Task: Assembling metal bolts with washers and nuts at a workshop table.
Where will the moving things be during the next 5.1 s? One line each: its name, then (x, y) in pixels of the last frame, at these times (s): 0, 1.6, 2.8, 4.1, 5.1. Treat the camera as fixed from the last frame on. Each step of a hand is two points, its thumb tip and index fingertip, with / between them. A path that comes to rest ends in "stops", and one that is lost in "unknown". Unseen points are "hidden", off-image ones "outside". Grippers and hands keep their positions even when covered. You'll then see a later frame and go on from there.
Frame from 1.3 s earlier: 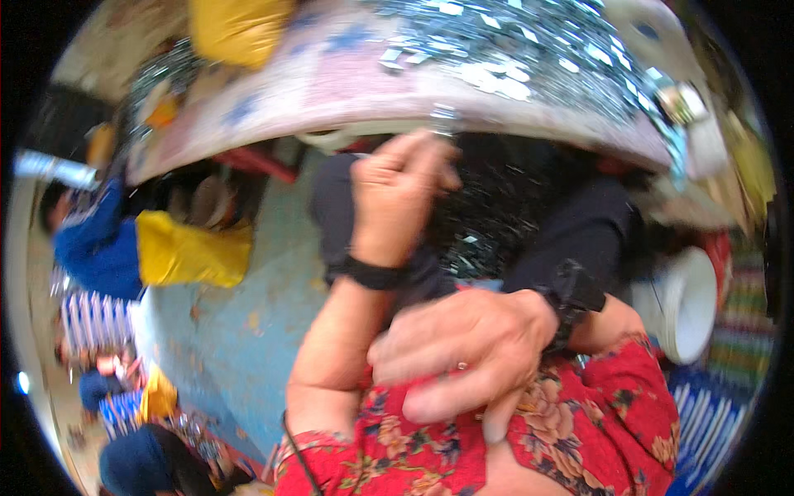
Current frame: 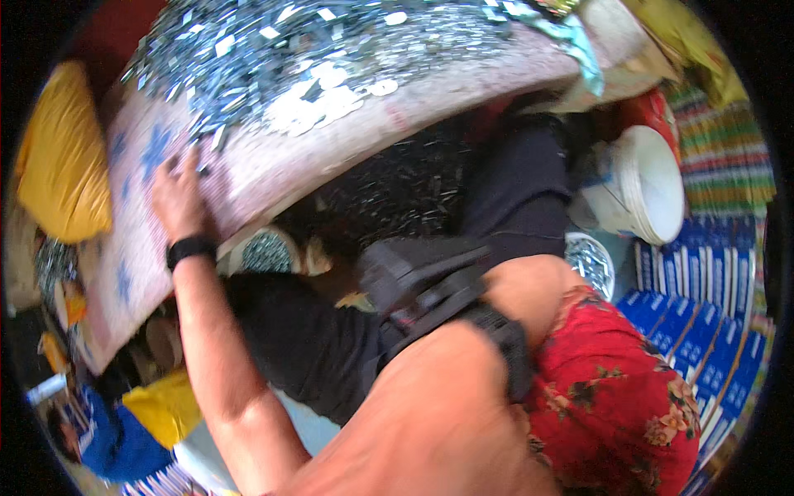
bunch of steel bolts: hidden hidden (285, 271) (183, 206) (169, 213)
left hand: (194, 150)/(175, 158) (226, 135)/(222, 119) (259, 223)/(291, 225) (153, 201)/(172, 179) (155, 191)/(163, 191)
right hand: outside (370, 290)/(376, 281) (233, 250)/(202, 226) (171, 132)/(191, 118) (234, 84)/(240, 66)

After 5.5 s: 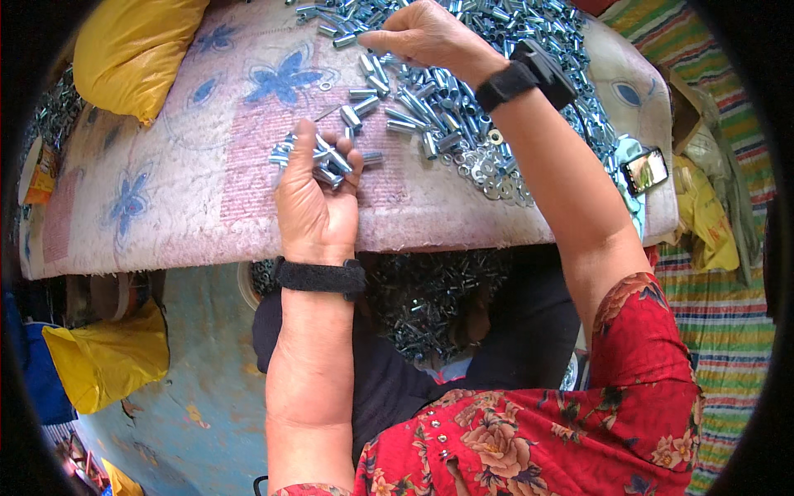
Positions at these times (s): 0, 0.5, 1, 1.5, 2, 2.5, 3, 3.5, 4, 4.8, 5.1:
bunch of steel bolts: (313, 157) (305, 165) (304, 167) (311, 161) (311, 165) (313, 164) (313, 163) (313, 164) (314, 158) (447, 209) (502, 237)
steel anchor sleeve: hidden hidden hidden hidden hidden hidden hidden hidden hidden (538, 210) (563, 274)
left hand: (296, 127)/(309, 128) (325, 138)/(312, 125) (317, 135)/(309, 131) (314, 127)/(312, 126) (323, 140)/(309, 130) (323, 142)/(308, 126) (323, 138)/(306, 125) (324, 140)/(308, 127) (324, 137)/(320, 132) (462, 211)/(467, 188) (514, 226)/(515, 211)
right hand: (364, 44)/(393, 56) (381, 54)/(399, 56) (402, 60)/(411, 50) (392, 44)/(415, 44) (412, 106)/(427, 92) (406, 117)/(419, 104) (409, 67)/(421, 64) (389, 63)/(398, 61) (349, 91)/(362, 81) (553, 221)/(547, 197) (559, 284)/(578, 274)

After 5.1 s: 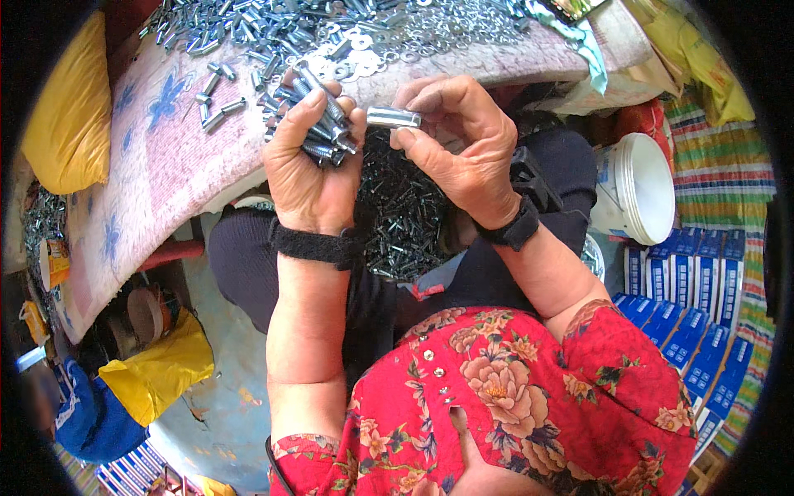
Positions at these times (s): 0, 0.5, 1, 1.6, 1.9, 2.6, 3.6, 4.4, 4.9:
bunch of steel bolts: (310, 118) (376, 120) (387, 127) (354, 137) (354, 145) (377, 173) (340, 188) (345, 190) (344, 184)
steel anchor sleeve: (393, 118) (449, 133) (453, 122) (421, 147) (416, 146) (423, 147) (370, 162) (376, 165) (371, 156)
left hand: (306, 102)/(322, 86) (386, 95)/(384, 85) (398, 107)/(415, 100) (369, 116)/(353, 103) (378, 121)/(342, 104) (415, 160)/(387, 140) (358, 178)/(345, 156) (361, 180)/(352, 160) unknown
right hand: (400, 133)/(418, 109) (448, 147)/(475, 128) (474, 124)/(463, 100) (420, 159)/(432, 152) (418, 153)/(429, 149) (422, 152)/(428, 147) (406, 67)/(403, 52) (388, 61)/(393, 56) (419, 60)/(423, 54)

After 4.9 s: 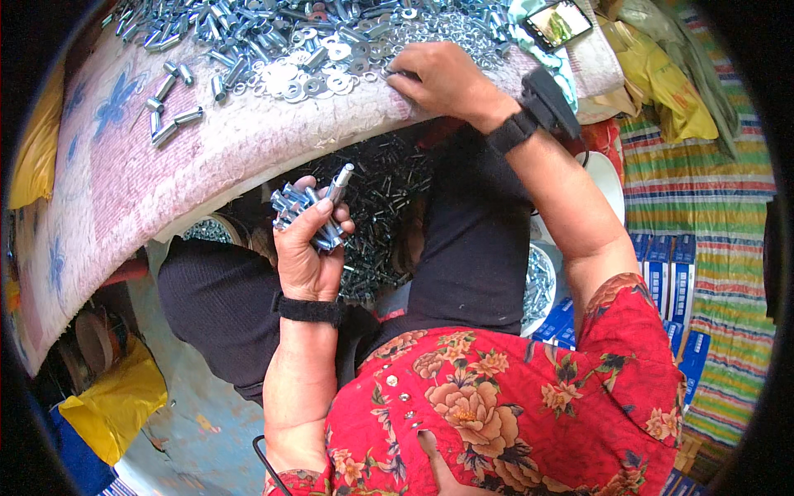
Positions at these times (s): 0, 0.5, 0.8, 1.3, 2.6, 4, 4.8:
bunch of steel bolts: (307, 212) (305, 205) (305, 197) (296, 196) (295, 213) (284, 256) (218, 307)
steel anchor sleeve: (338, 181) (333, 171) (331, 155) (325, 161) (318, 195) (319, 216) (225, 252)
flat steel washer: hidden hidden (334, 132) (327, 146) (320, 184) (328, 199) (222, 230)
right hand: (393, 77)/(397, 70) (386, 64)/(391, 61) (351, 132)/(351, 125) (340, 141)/(339, 136) (393, 36)/(403, 30) (348, 142)/(309, 121) (327, 453)/(286, 455)

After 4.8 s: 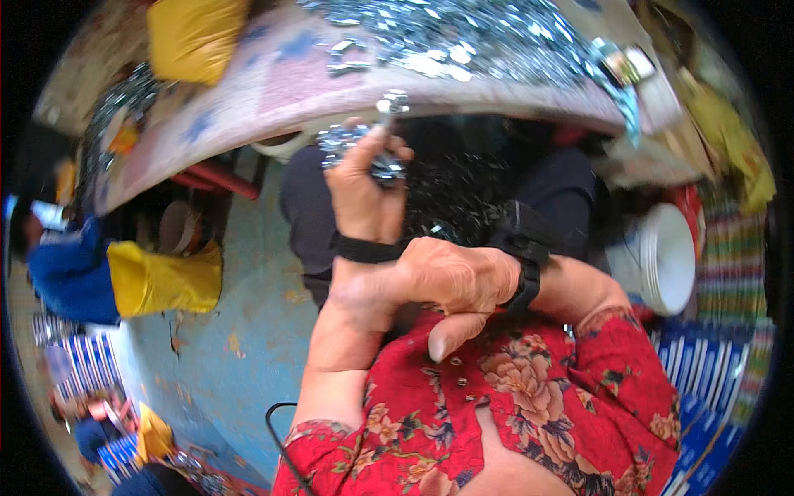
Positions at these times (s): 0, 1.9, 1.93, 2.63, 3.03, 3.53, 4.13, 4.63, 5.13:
bunch of steel bolts: (360, 153) (375, 150) (372, 150) (409, 148) (441, 148) (419, 154) (404, 149) (572, 190) (613, 217)
steel anchor sleeve: (379, 67) (379, 67) (379, 67) (461, 92) (479, 130) (449, 131) (414, 135) (589, 230) (556, 195)
left hand: (389, 144)/(377, 130) (392, 144)/(382, 130) (388, 143)/(378, 128) (426, 142)/(416, 127) (457, 143)/(445, 126) (424, 149)/(429, 140) (407, 145)/(416, 130) (579, 226)/(581, 205) (601, 252)/(615, 237)
right hand: (372, 268)/(354, 214) (394, 83)/(397, 83) (388, 69)/(389, 66) (468, 96)/(460, 69) (490, 127)/(490, 117) (460, 146)/(461, 129) (453, 177)/(458, 168) (455, 182)/(459, 174) (474, 183)/(475, 176)

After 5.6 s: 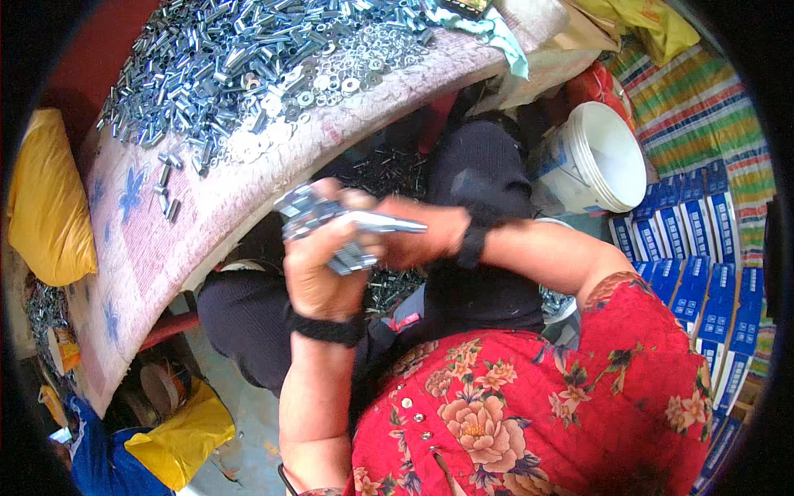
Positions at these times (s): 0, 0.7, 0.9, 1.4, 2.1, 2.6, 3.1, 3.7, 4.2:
bunch of steel bolts: (325, 226) (274, 254) (276, 259) (269, 268) (271, 265) (266, 268) stops
steel anchor sleeve: (375, 223) (293, 238) (296, 242) (285, 252) (289, 246) (280, 249) (276, 253) (276, 252) (276, 246)
left hand: (348, 224)/(335, 188) (278, 249)/(271, 224) (277, 253)/(271, 229) (269, 262)/(262, 241) (272, 258)/(265, 236) (266, 261)/(259, 238) stops
right hand: (364, 236)/(359, 228) (392, 65)/(396, 55) (396, 64)/(396, 53) (408, 64)/(406, 53) (360, 82)/(360, 78) (330, 103)/(327, 93) (334, 74)/(340, 63) (331, 110)/(328, 104) (343, 123)/(340, 112)

